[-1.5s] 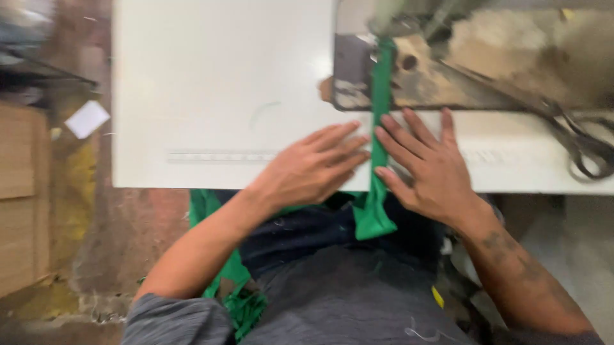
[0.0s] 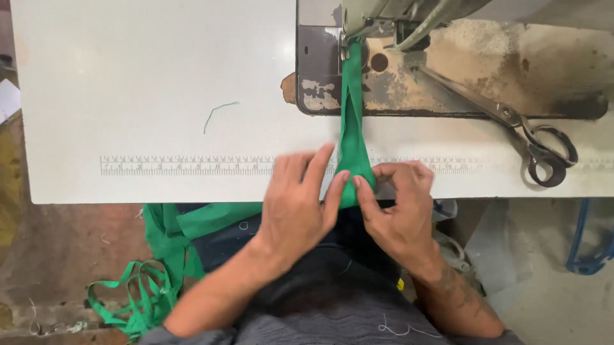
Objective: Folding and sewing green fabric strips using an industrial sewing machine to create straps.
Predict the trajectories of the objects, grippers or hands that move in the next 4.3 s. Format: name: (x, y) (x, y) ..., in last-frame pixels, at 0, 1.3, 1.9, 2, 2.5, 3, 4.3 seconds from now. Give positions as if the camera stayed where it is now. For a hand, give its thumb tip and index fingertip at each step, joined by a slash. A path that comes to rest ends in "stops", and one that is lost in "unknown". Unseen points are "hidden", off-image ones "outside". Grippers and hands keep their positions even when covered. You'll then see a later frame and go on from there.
left hand: (346, 170)/(333, 142) (340, 209)/(344, 183) (339, 207)/(350, 185) (339, 207)/(351, 184) (337, 212)/(351, 183) (336, 200)/(355, 173) (323, 201)/(322, 178)
right hand: (358, 178)/(374, 174) (364, 196)/(369, 192) (359, 186)/(364, 176) (365, 154)/(368, 125) (349, 162)/(349, 113) (343, 190)/(350, 144) (368, 214)/(374, 205)

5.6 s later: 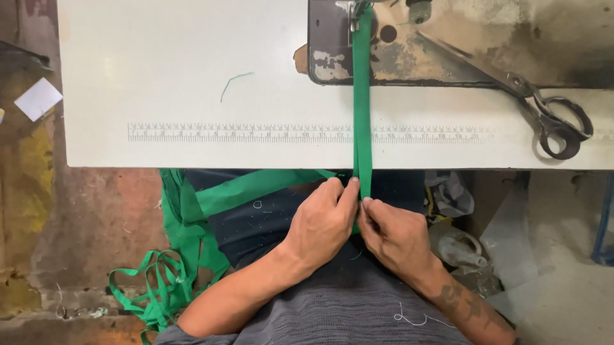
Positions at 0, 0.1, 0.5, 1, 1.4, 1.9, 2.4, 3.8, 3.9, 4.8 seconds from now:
green fabric strip: (363, 144) (363, 143) (363, 139) (363, 131) (364, 137) (362, 126) (362, 112) (349, 156) (356, 160) (361, 166)
left hand: (350, 190)/(357, 179) (349, 191)/(357, 179) (351, 189)/(357, 180) (352, 187)/(362, 181) (352, 187)/(360, 182) (355, 179)/(351, 166) (344, 169)/(358, 137) (347, 212)/(343, 198) (361, 232)/(357, 229) (350, 198)/(338, 173)
right hand: (361, 209)/(365, 213) (362, 210)/(370, 219) (372, 174)/(375, 167) (346, 152)/(351, 103) (359, 146)/(358, 104) (356, 153)/(354, 115) (358, 159)/(356, 121) (355, 201)/(368, 187) (357, 211)/(368, 186) (374, 204)/(380, 203)

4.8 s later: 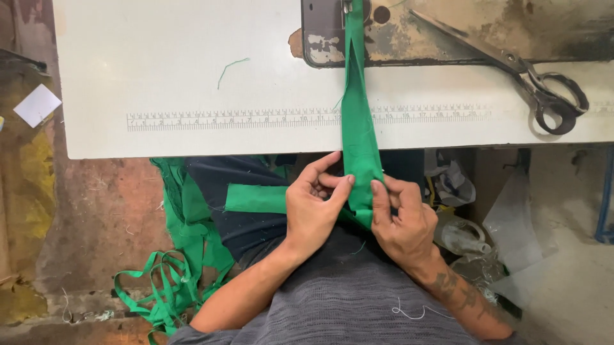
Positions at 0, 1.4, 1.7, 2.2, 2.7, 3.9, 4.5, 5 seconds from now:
green fabric strip: (361, 144) (357, 125) (357, 121) (357, 99) (358, 94) (348, 145) (356, 137) (357, 133)
left hand: (351, 178)/(338, 154) (343, 173)/(351, 160) (350, 164)/(345, 150) (345, 134)/(354, 98) (330, 85)/(354, 53) (340, 167)/(332, 154) (347, 178)/(353, 166) (338, 107)/(334, 86)
right hand: (375, 182)/(381, 181) (354, 137)/(351, 91) (352, 138)/(349, 94) (354, 116)/(350, 71) (358, 74)/(348, 31) (360, 176)/(369, 174) (356, 190)/(359, 193) (369, 185)/(377, 188)

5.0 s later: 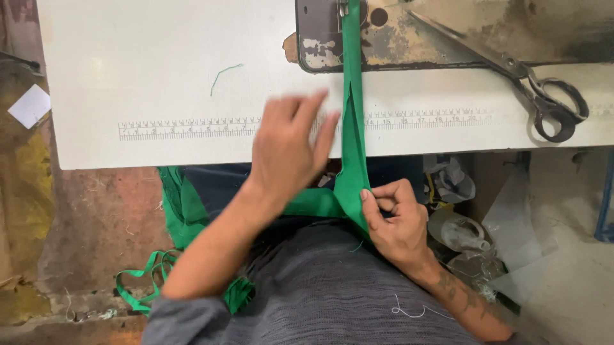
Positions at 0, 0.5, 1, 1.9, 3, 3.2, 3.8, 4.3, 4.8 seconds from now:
green fabric strip: (354, 144) (356, 144) (353, 147) (355, 145) (353, 138) (351, 130) (352, 107) (352, 109) (352, 155)
left hand: (334, 121)/(330, 99) (350, 104)/(351, 89) (349, 188)/(340, 179) (346, 192)/(351, 181) (335, 170)/(344, 151) (333, 157)/(349, 139) (340, 102)/(347, 78) (368, 127)/(343, 79) (354, 246)/(358, 239)
right hand: (367, 196)/(375, 199) (369, 196)/(377, 198) (364, 204)/(377, 199) (352, 211)/(356, 205) (351, 147)/(345, 110) (353, 152)/(347, 116) (352, 95)/(344, 56) (355, 73)/(345, 43) (387, 194)/(373, 171)

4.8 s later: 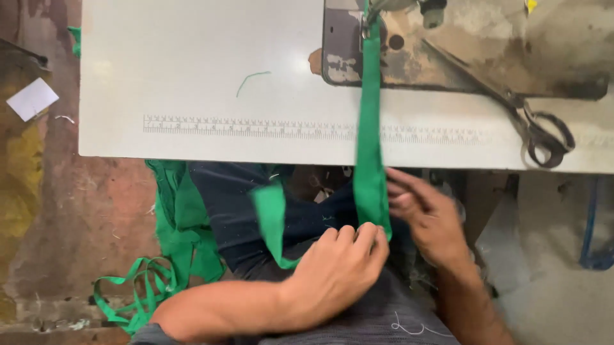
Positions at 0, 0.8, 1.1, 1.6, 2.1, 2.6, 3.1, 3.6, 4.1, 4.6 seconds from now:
green fabric strip: (369, 158) (371, 157) (371, 153) (370, 149) (368, 141) (371, 140) (372, 120) (370, 101) (374, 110) (377, 148)
left hand: (367, 246)/(371, 240) (378, 238)/(367, 231) (361, 182)/(356, 175) (358, 188)/(361, 182) (354, 185)/(355, 189) (363, 182)/(358, 189) (364, 154)/(368, 116) (365, 101)/(366, 67) (379, 148)/(350, 116) (369, 200)/(365, 188)
right hand: (402, 196)/(386, 175) (378, 189)/(387, 180) (384, 194)/(392, 196) (370, 203)/(376, 203) (383, 143)/(390, 115) (362, 154)/(367, 108) (364, 143)/(368, 99) (369, 96)/(370, 53) (407, 97)/(425, 65) (387, 177)/(399, 175)

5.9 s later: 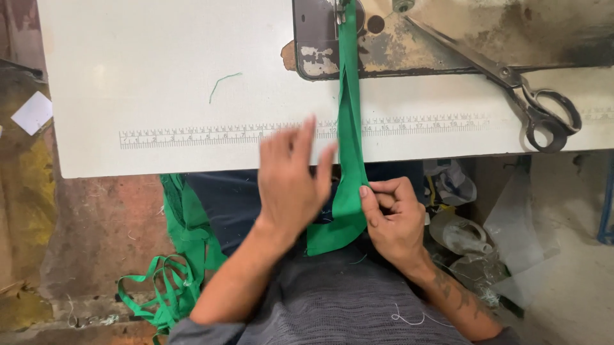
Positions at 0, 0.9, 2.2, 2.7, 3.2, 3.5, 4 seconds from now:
left hand: (335, 145)/(317, 120) (356, 174)/(363, 165) (351, 155)/(341, 157) (350, 138)/(336, 130) (349, 186)/(341, 175) (338, 191)/(338, 178) (344, 196)/(349, 183)
right hand: (365, 193)/(369, 190) (368, 190)/(374, 186) (364, 196)/(372, 192) (363, 195)/(370, 192) (361, 198)/(368, 194) (361, 202)/(370, 197) (350, 212)/(353, 208)

